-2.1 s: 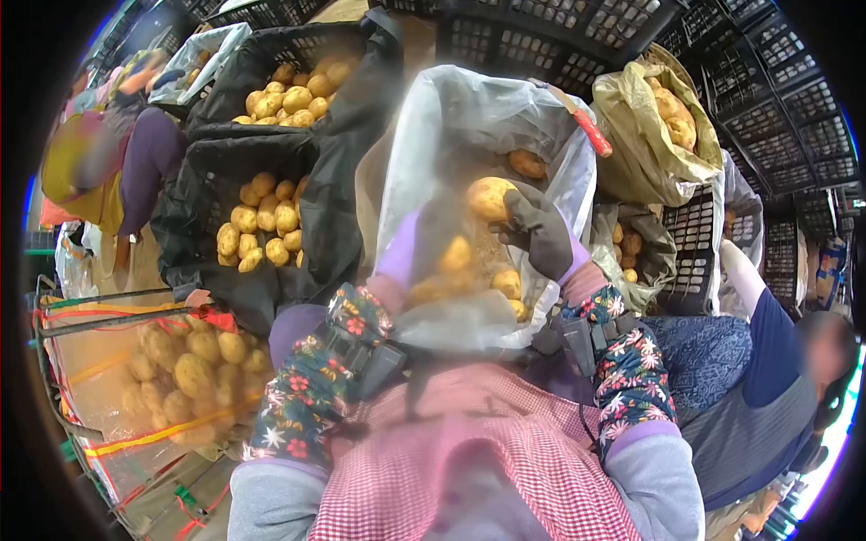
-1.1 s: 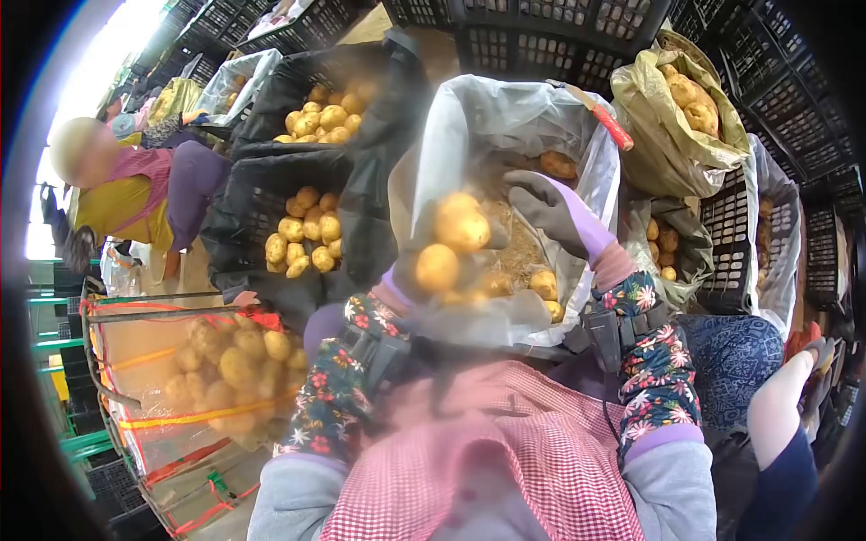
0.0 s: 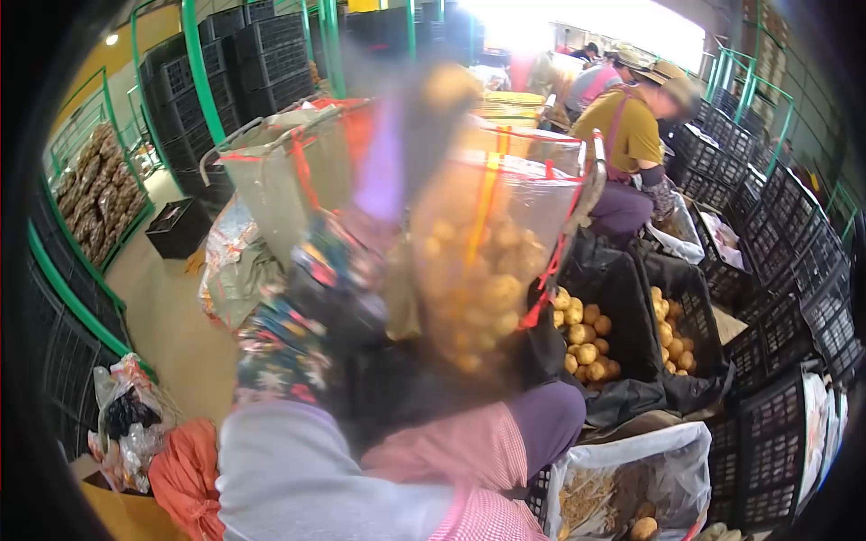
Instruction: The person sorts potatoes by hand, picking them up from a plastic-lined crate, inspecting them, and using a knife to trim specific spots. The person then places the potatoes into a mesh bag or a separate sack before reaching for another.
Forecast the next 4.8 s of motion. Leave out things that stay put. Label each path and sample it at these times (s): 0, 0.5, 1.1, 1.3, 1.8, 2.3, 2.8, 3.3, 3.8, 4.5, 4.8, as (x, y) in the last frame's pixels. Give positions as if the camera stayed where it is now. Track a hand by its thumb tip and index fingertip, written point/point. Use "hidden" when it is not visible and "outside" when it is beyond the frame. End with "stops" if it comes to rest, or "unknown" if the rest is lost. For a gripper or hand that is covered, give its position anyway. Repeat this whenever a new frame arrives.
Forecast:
oval yellow potato: (644, 529) (644, 511) (660, 464) (666, 453) (666, 453) (654, 463) hidden hidden hidden hidden hidden
plump yellow potato: hidden hidden hidden hidden hidden (583, 512) (616, 495) (605, 491) (598, 484) (593, 481) (585, 486)
left hand: (479, 106)/(467, 66) (654, 320)/(684, 285) (648, 481)/(675, 458) (666, 467)/(680, 446) (680, 450)/(683, 441) (646, 475)/(674, 458) (640, 504)/(652, 489) (628, 518)/(660, 488) (626, 516)/(653, 487) (617, 513)/(649, 480) (612, 510)/(642, 483)
right hand: (679, 472)/(658, 463) (666, 514)/(644, 500) (596, 503)/(594, 505) (543, 513)/(538, 511) (547, 491)/(550, 487) (640, 505)/(617, 497) (680, 514)/(660, 496) (654, 506)/(638, 502) (664, 506)/(655, 501) (653, 504)/(654, 498) (651, 503)/(643, 498)

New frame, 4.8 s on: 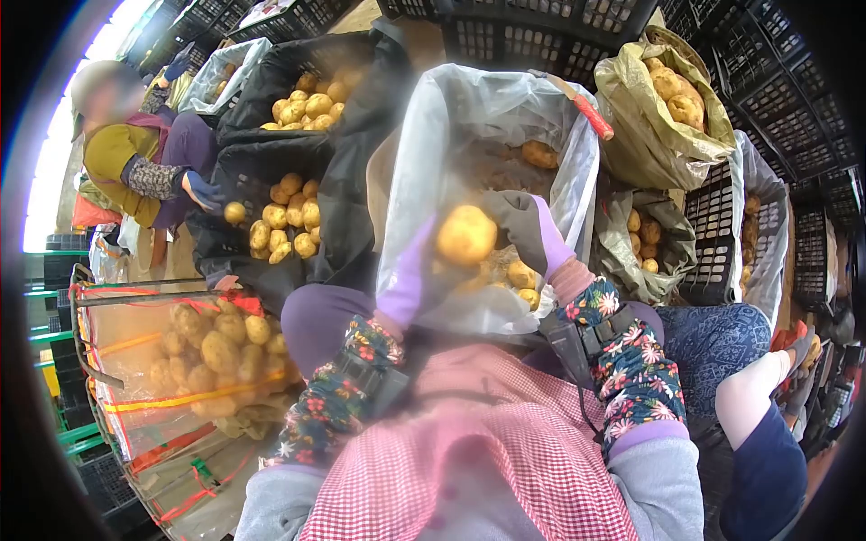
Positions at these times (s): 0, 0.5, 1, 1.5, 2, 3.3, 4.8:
oval yellow potato: hidden hidden (434, 271) (388, 191) (381, 188) hidden (450, 284)
plump yellow potato: (465, 235) (466, 210) (466, 156) (466, 156) (473, 166) (477, 218) (458, 232)
left hand: (470, 263)/(445, 209) (458, 253)/(467, 228) (450, 260)/(453, 217) (399, 191)/(385, 163) (370, 174)/(389, 168) (481, 256)/(477, 212) (430, 231)/(474, 231)
right hand: (477, 205)/(471, 207) (482, 187)/(462, 207) (511, 196)/(512, 191) (486, 182)/(499, 174) (483, 151)/(469, 154) (469, 236)/(470, 195) (477, 207)/(475, 188)

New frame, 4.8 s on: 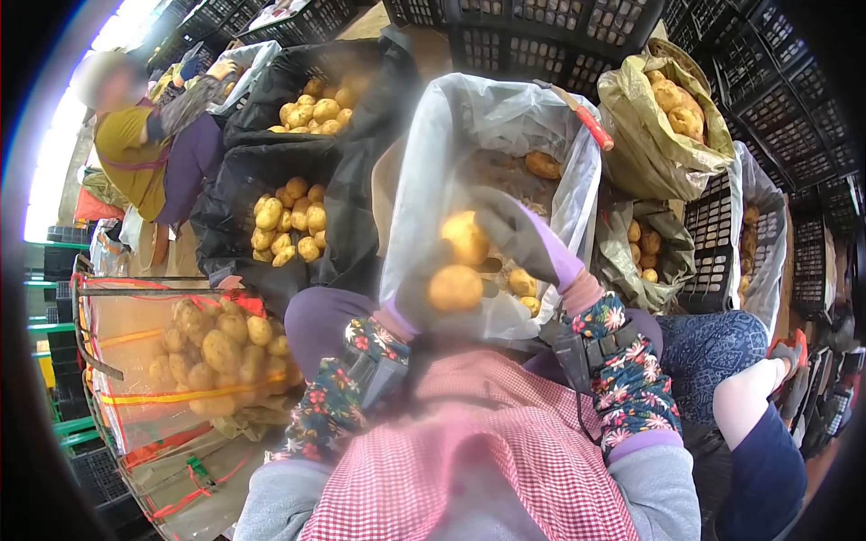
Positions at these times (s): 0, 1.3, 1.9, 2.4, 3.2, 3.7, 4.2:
oval yellow potato: (455, 288) (497, 212) (461, 221) (475, 229) (457, 234) (469, 232) (440, 230)
left hand: (437, 236)/(480, 237) (470, 240)/(462, 196) (472, 257)/(453, 187) (477, 258)/(462, 201) (469, 265)/(451, 196) (459, 254)/(451, 197) (425, 212)/(454, 205)
right hand: (483, 214)/(481, 196) (512, 192)/(475, 200) (478, 221)/(485, 179) (477, 226)/(475, 203) (507, 196)/(495, 189) (480, 219)/(468, 215) (502, 206)/(494, 200)

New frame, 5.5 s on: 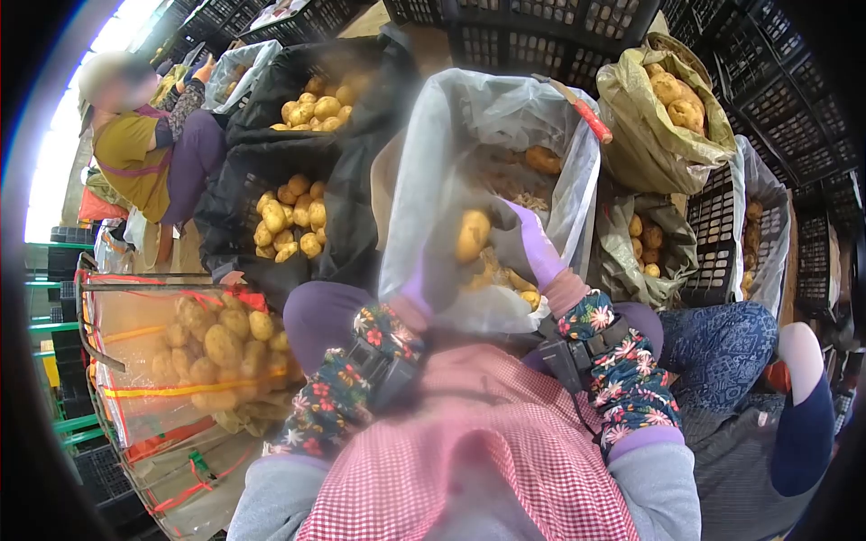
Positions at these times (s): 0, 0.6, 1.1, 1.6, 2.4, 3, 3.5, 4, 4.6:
oval yellow potato: (472, 235) (472, 238) (455, 235) (376, 244) (289, 256) stops
large yellow potato: (521, 280) (521, 280) (521, 280) (521, 280) (484, 214) (466, 195) (447, 215) (431, 205) (420, 207)
red-handled knife: (582, 111) (582, 111) (582, 111) (582, 111) (582, 111) (582, 111) (582, 111) (575, 103) (621, 89)
left hand: (455, 206)/(486, 218) (452, 207)/(483, 216) (432, 223)/(446, 219) (347, 194)/(351, 174) (432, 199)/(435, 181) (444, 207)/(470, 195) (435, 204)/(463, 192) (417, 194)/(448, 191) (395, 197)/(438, 190)
right hand: (476, 229)/(465, 205) (474, 228)/(463, 206) (484, 210)/(483, 202) (499, 201)/(501, 198) (502, 193)/(487, 211) (471, 207)/(474, 182) (487, 192)/(481, 181) (581, 118)/(592, 100) (601, 120)/(596, 106)

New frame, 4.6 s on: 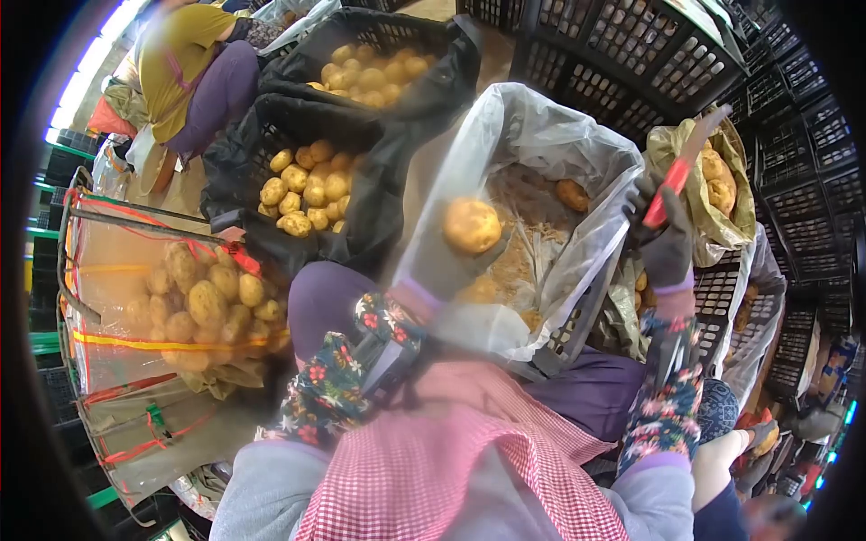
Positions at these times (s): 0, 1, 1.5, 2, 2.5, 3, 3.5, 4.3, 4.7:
large yellow potato: (472, 225) (441, 215) (443, 220) (458, 223) (494, 249) (500, 260) (491, 256) (490, 250) (500, 250)
red-handled knife: (683, 165) (517, 232) (517, 236) (568, 209) (522, 237) (510, 243) (503, 254) (497, 269) (539, 217)
left hand: (440, 201)/(482, 205) (436, 204)/(449, 195) (470, 222)/(459, 203) (462, 210)/(472, 199) (468, 216)/(498, 223) (513, 280)/(508, 230) (488, 242)/(493, 234) (475, 233)/(485, 230) (500, 251)/(499, 229)
right hand: (661, 192)/(657, 174) (543, 266)/(554, 242) (536, 270)/(549, 247) (556, 248)/(566, 229) (532, 261)/(534, 247) (528, 266)/(534, 261) (517, 280)/(528, 277) (517, 283)/(527, 283) (535, 250)/(541, 240)

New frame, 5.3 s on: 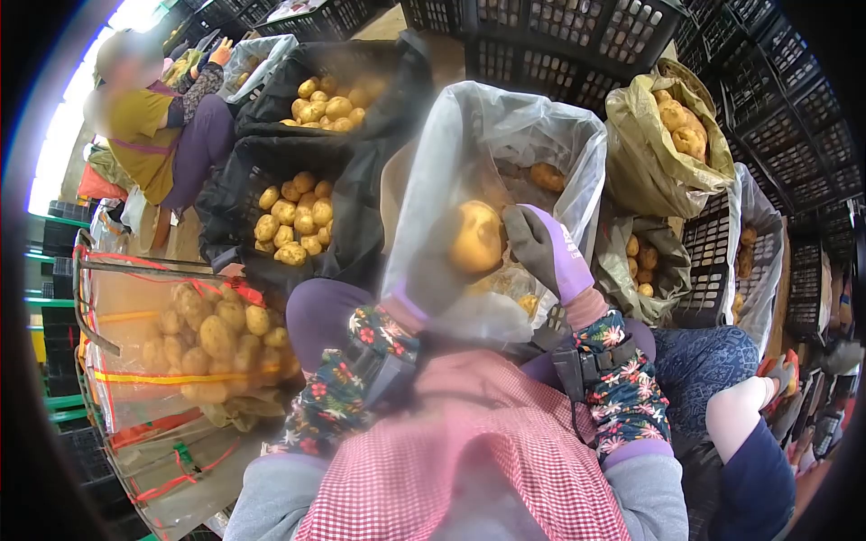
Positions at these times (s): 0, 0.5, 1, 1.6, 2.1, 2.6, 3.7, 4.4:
large yellow potato: (476, 235) (462, 229) (466, 233) (464, 236) (470, 254) (470, 262) (463, 244) (449, 228)
red-handled knife: (495, 197) (493, 212) (499, 224) (506, 215) (477, 226) (474, 242) (494, 232) (490, 224)
left hand: (447, 208)/(482, 206) (464, 235)/(462, 216) (444, 222)/(473, 217) (449, 221)/(476, 219) (460, 231)/(486, 233) (498, 272)/(493, 251) (444, 228)/(464, 225) (440, 232)/(455, 217)
right hand: (506, 218)/(506, 220) (502, 231)/(510, 236) (475, 255)/(502, 240) (490, 247)/(519, 233) (488, 266)/(509, 239) (495, 283)/(507, 257) (499, 257)/(512, 253) (493, 243)/(508, 247)

